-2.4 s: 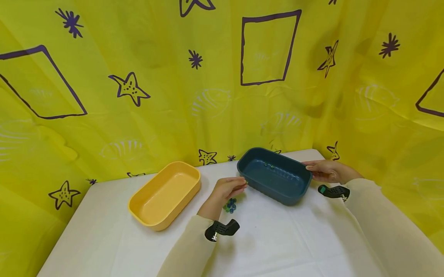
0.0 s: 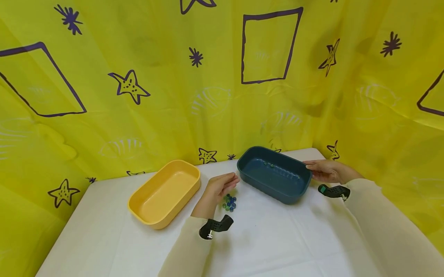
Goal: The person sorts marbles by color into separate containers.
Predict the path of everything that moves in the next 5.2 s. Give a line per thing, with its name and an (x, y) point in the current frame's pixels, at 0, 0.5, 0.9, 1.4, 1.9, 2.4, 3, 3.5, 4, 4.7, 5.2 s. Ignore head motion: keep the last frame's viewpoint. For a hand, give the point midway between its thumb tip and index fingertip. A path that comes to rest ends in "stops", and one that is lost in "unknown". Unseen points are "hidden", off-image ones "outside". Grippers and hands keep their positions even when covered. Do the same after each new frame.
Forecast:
green glass marble: (225, 199) (225, 199) (225, 199) (225, 199) (226, 198) (225, 198) (225, 197) (223, 194) (225, 192) (230, 187) (233, 181)
left hand: (239, 175) (228, 182) (224, 189) (226, 194) (228, 196) (228, 197) (227, 196) (225, 193) (227, 191) (232, 184) (237, 180)

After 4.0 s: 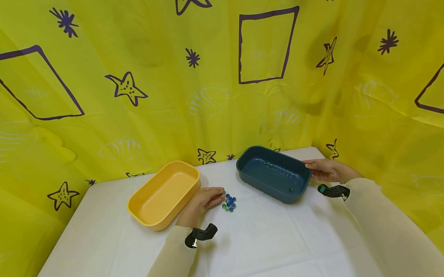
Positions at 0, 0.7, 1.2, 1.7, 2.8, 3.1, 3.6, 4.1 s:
green glass marble: (224, 192) (229, 187) (232, 182) (239, 178) (252, 174) (253, 174) (251, 173) hidden
left hand: (226, 191) (231, 184) (236, 180) (242, 178) (256, 172) (256, 172) (254, 170) (252, 168)

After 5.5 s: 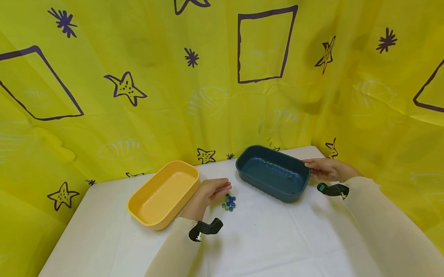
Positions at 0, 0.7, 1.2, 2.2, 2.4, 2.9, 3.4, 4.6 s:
left hand: (231, 181) (222, 195) (224, 201) (227, 205) (227, 205) (227, 205) (227, 205) (223, 202)

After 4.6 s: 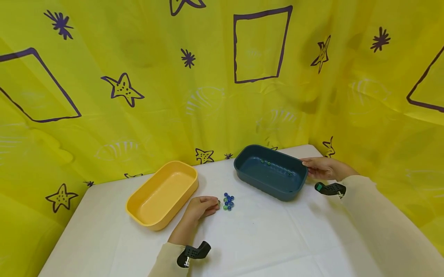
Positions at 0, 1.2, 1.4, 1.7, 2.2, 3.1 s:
green glass marble: (219, 202) (224, 191) (226, 189) (229, 185) (234, 181) (245, 175)
left hand: (221, 201) (226, 190) (228, 187) (232, 184) (237, 180) (248, 173)

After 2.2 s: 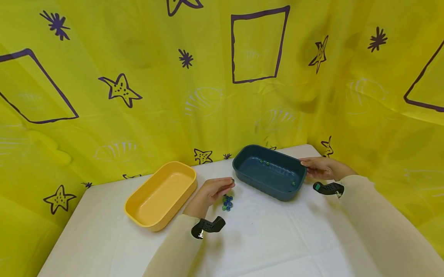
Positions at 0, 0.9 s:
green glass marble: (233, 182) (244, 176)
left hand: (235, 180) (247, 174)

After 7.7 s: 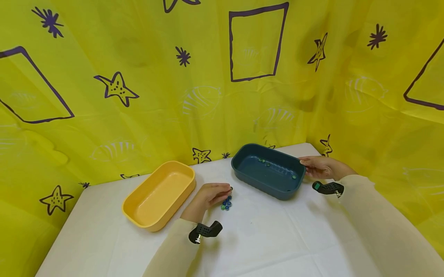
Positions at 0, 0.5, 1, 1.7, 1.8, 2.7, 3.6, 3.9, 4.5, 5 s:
green glass marble: (231, 189) (238, 183) (245, 178) (255, 174) (256, 174) hidden hidden hidden hidden hidden
left hand: (233, 188) (240, 183) (248, 177) (258, 173) (259, 173) (255, 170) (219, 193) (220, 201) (225, 205) (227, 208)

